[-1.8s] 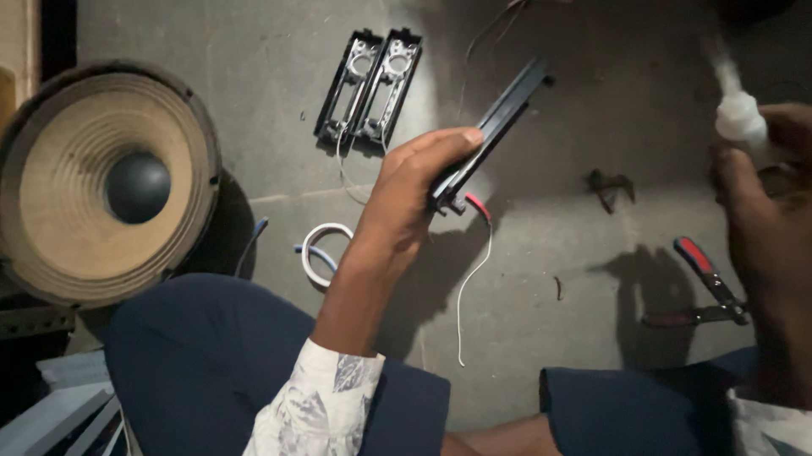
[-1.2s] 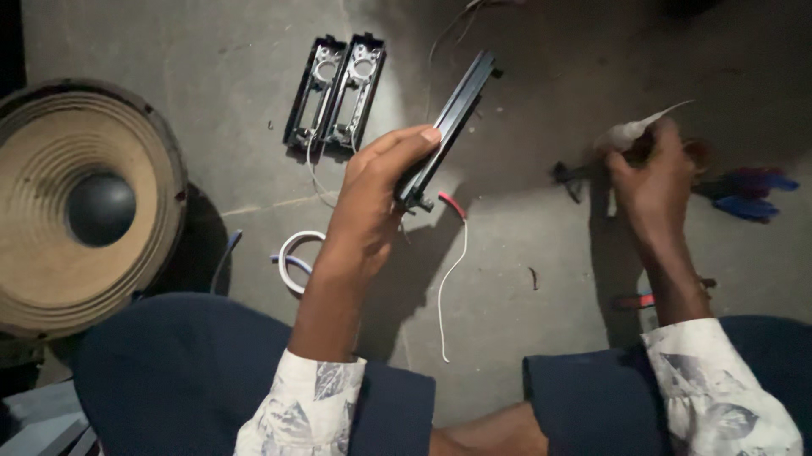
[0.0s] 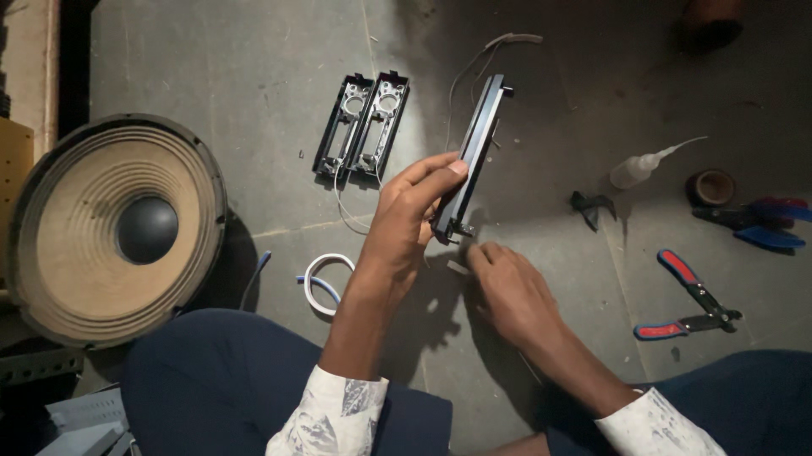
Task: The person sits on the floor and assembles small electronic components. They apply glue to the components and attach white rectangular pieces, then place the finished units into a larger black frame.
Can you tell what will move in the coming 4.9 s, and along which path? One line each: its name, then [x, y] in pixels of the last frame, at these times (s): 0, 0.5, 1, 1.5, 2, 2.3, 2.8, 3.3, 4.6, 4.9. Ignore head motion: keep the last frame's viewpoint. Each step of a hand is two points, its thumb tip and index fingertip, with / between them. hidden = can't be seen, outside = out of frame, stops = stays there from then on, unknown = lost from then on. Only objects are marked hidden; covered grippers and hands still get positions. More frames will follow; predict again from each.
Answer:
black plastic housing with chrome insert: [473, 158] [477, 160] [482, 165] [482, 163] [507, 173] [515, 174] [519, 179] [524, 182] stops
white and red LED piece with wire: [507, 223] [558, 199] [577, 194] [574, 194] [550, 203] [547, 205] [543, 205] [549, 203] [555, 203] [558, 204]
left hand: [457, 170]/[467, 158] [469, 176]/[481, 165] [474, 181]/[483, 171] [475, 181]/[484, 171] [498, 193]/[508, 179] [507, 198]/[513, 177] [513, 205]/[517, 184] [514, 209]/[521, 186] stops
right hand: [482, 289]/[473, 266] [557, 211]/[550, 192] [569, 201]/[576, 188] [571, 200]/[572, 176] [545, 213]/[547, 175] [540, 217]/[539, 184] [533, 217]/[534, 186] stops

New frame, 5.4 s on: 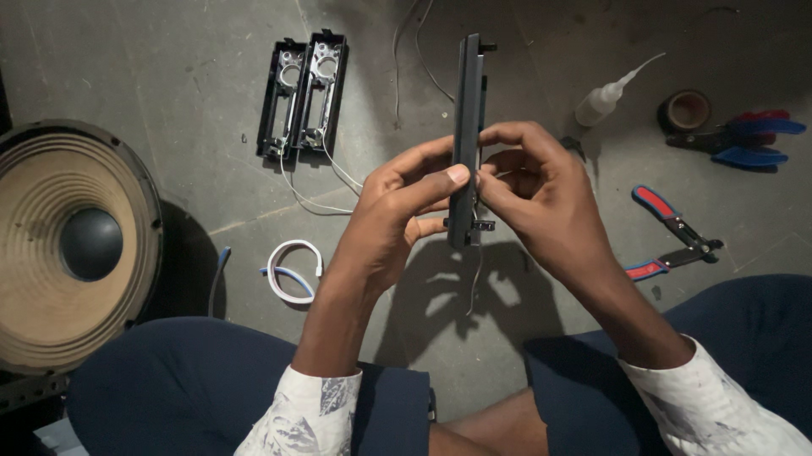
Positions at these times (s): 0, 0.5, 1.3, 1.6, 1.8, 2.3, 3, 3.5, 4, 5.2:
black plastic housing with chrome insert: [467, 141] [477, 152] [472, 145] [474, 146] [470, 140] [469, 139] [487, 147] [515, 124] [401, 107] [354, 99]
white and red LED piece with wire: [478, 165] hidden hidden hidden hidden [479, 161] [493, 168] [511, 148] [414, 121] hidden
left hand: [457, 176]/[467, 146] [468, 188]/[472, 146] [461, 178]/[469, 147] [462, 177]/[472, 147] [460, 175]/[470, 147] [455, 173]/[467, 140] [468, 183]/[482, 144] [477, 168]/[494, 173] [388, 229]/[356, 262] [390, 211]/[360, 210]
right hand: [479, 179]/[478, 145] [478, 178]/[490, 144] [474, 183]/[483, 148] [481, 176]/[487, 142] [481, 183]/[483, 146] [477, 185]/[492, 139] [487, 178]/[495, 164] [512, 154]/[520, 147] [417, 125]/[433, 117] outside

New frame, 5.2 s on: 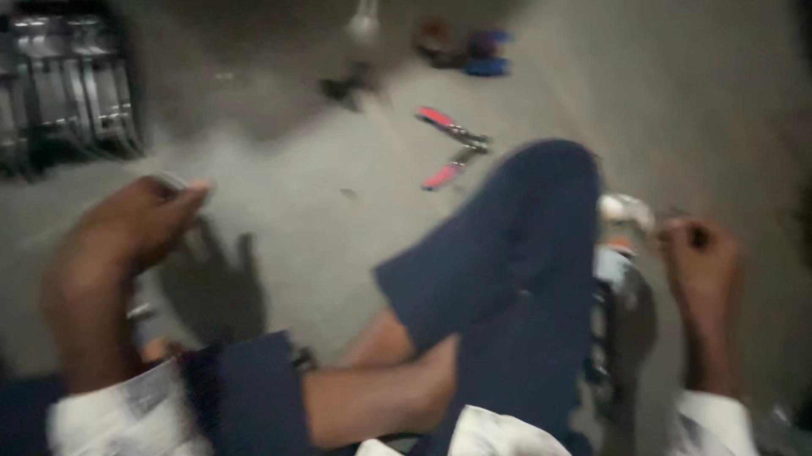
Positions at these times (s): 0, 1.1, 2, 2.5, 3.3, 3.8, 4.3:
black plastic housing with chrome insert: hidden hidden [206, 106] [181, 83] [160, 71] [182, 76] [187, 76]
white glue bottle with long nozzle: [364, 23] [364, 23] [364, 23] [358, 22] [305, 33] stops
left hand: [191, 174]/[160, 187] [279, 106]/[315, 141] [161, 72]/[228, 104] [156, 71]/[196, 87] [144, 59]/[174, 80] [171, 66]/[200, 83] [176, 67]/[204, 81]
right hand: [666, 222]/[670, 229] [581, 181]/[567, 130] [369, 29]/outside [344, 27]/[345, 14] [323, 46]/[302, 7] [318, 44]/[293, 8] [324, 45]/[302, 15]

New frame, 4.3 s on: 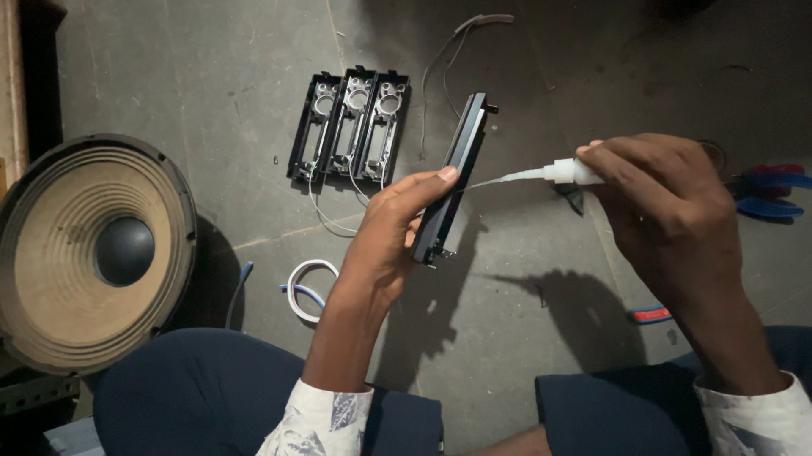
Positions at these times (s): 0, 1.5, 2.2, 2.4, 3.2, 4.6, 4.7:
black plastic housing with chrome insert: [452, 179] [449, 179] [431, 176] [409, 167] [379, 151] [465, 173] [475, 177]
white glue bottle with long nozzle: [577, 171] [555, 193] [652, 129] [634, 147] [629, 154] stops
left hand: [450, 174]/[461, 181] [447, 175]/[460, 181] [427, 171]/[440, 177] [404, 165]/[416, 171] [374, 144]/[387, 151] [455, 174]/[469, 174] [465, 179]/[479, 175]
right hand: [594, 182]/[586, 154] [572, 205]/[566, 174] [636, 140]/[659, 126] [623, 155]/[649, 141] [508, 148]/[520, 122] [561, 197]/[561, 197] [555, 203]/[546, 195]

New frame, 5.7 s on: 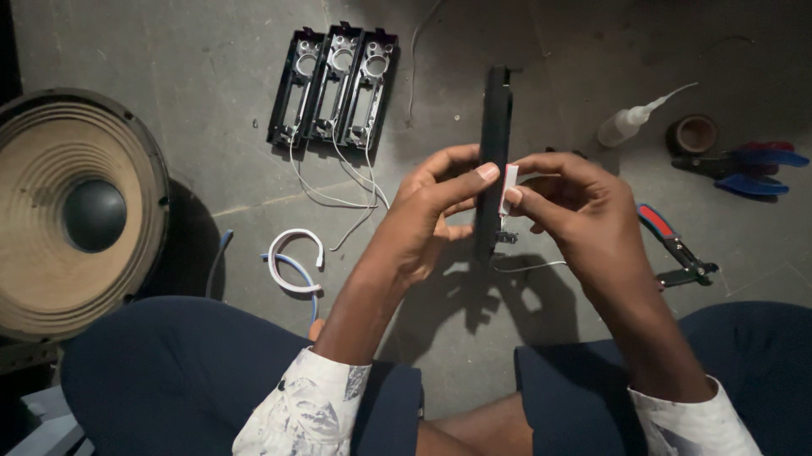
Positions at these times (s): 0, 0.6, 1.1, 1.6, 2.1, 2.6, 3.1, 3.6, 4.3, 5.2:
black plastic housing with chrome insert: [492, 165] [493, 166] [495, 166] [494, 166] [497, 165] [495, 164] [492, 162] [496, 171] [488, 160] [482, 149]
white and red LED piece with wire: [509, 186] [506, 185] [507, 182] [505, 182] [507, 183] [505, 182] [504, 178] [506, 183] [500, 182] [497, 172]
left hand: [484, 172]/[491, 155] [484, 174]/[490, 157] [488, 174]/[495, 159] [486, 177]/[493, 162] [487, 175]/[494, 161] [487, 176]/[491, 161] [485, 171]/[493, 156] [490, 183]/[495, 163] [480, 170]/[491, 161] [470, 157]/[486, 150]
right hand: [515, 195]/[515, 170] [508, 195]/[509, 172] [504, 195]/[511, 166] [507, 196]/[512, 169] [508, 193]/[513, 169] [505, 196]/[511, 171] [507, 189]/[504, 182] [507, 194]/[504, 193] [503, 198]/[498, 187] [543, 170]/[521, 172]

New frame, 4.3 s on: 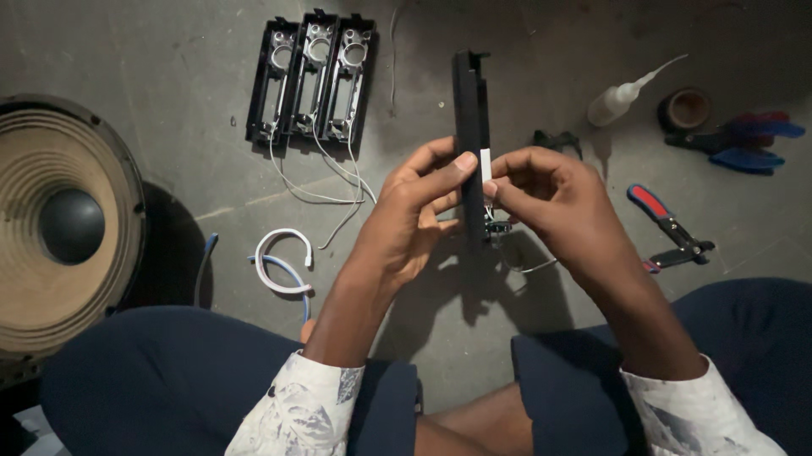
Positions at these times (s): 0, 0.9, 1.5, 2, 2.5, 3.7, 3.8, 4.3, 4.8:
left hand: [463, 160]/[475, 149] [451, 148]/[469, 138] [454, 147]/[469, 134] [459, 150]/[474, 136] [459, 153]/[475, 136] stops
right hand: [489, 188]/[485, 176] [529, 156]/[507, 160] [614, 152]/[583, 131] [656, 155]/[627, 122] [644, 171]/[634, 116] [666, 158]/[654, 108] [663, 157]/[657, 109] stops

